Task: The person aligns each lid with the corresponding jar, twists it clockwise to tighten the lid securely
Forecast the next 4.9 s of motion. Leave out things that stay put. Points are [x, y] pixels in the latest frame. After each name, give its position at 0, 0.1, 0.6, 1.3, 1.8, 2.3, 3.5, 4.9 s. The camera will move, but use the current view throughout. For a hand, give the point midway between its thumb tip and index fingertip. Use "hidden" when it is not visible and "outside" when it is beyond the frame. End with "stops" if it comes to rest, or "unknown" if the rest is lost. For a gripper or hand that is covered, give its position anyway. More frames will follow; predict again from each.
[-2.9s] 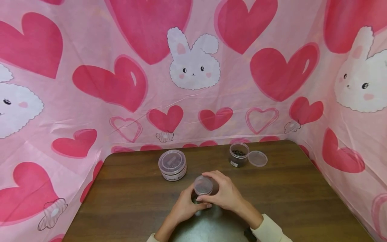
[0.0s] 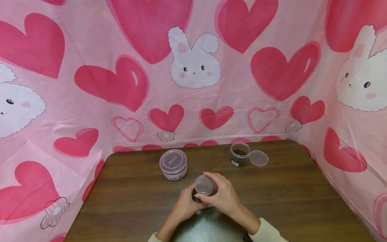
tall narrow clear jar of beans: [201, 194] [201, 194] [201, 194] [202, 195] [201, 195] [202, 195] [203, 194] [207, 174]
small clear lid: [204, 184] [204, 184] [204, 185] [205, 185] [204, 185] [205, 186] [206, 185] [210, 165]
left hand: [209, 197] [209, 196] [210, 197] [211, 198] [210, 198] [211, 200] [211, 199] [213, 178]
right hand: [199, 187] [198, 187] [200, 187] [200, 188] [200, 187] [201, 189] [204, 189] [211, 169]

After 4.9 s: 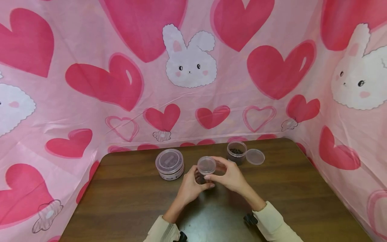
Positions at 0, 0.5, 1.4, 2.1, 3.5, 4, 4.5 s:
tall narrow clear jar of beans: [204, 173] [204, 161] [205, 157] stops
small clear lid: [206, 165] [206, 152] [206, 149] stops
left hand: [210, 178] [210, 165] [209, 161] [209, 160] [231, 140] [241, 147] [235, 151]
right hand: [207, 169] [207, 156] [208, 152] [209, 153] [250, 140] [259, 152] [255, 156]

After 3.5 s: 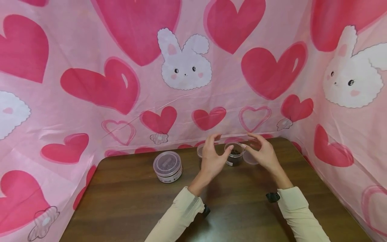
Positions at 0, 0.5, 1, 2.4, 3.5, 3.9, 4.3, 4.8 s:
wide clear jar of coffee beans: [234, 155] [234, 155] [233, 153] [235, 156] [212, 194] [211, 199] stops
wide clear lid: [250, 158] [250, 158] [250, 155] [252, 156] [239, 178] [234, 189] [233, 194] [233, 194]
left hand: [228, 140] [237, 148] [232, 151] [237, 156] [217, 197] [215, 204] stops
right hand: [246, 140] [255, 151] [252, 156] [253, 158] [237, 180] [233, 192] [232, 199] [232, 197]

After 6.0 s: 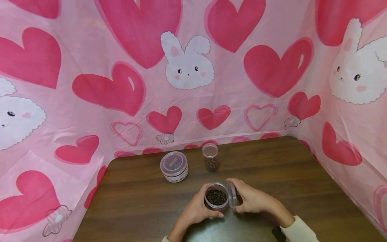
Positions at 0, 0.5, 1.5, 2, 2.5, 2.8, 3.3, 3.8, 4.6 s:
wide clear jar of coffee beans: [216, 198] [214, 203] stops
wide clear lid: [232, 196] [230, 201] [217, 196] [215, 200] stops
right hand: [230, 196] [228, 202] [214, 198] [211, 202] stops

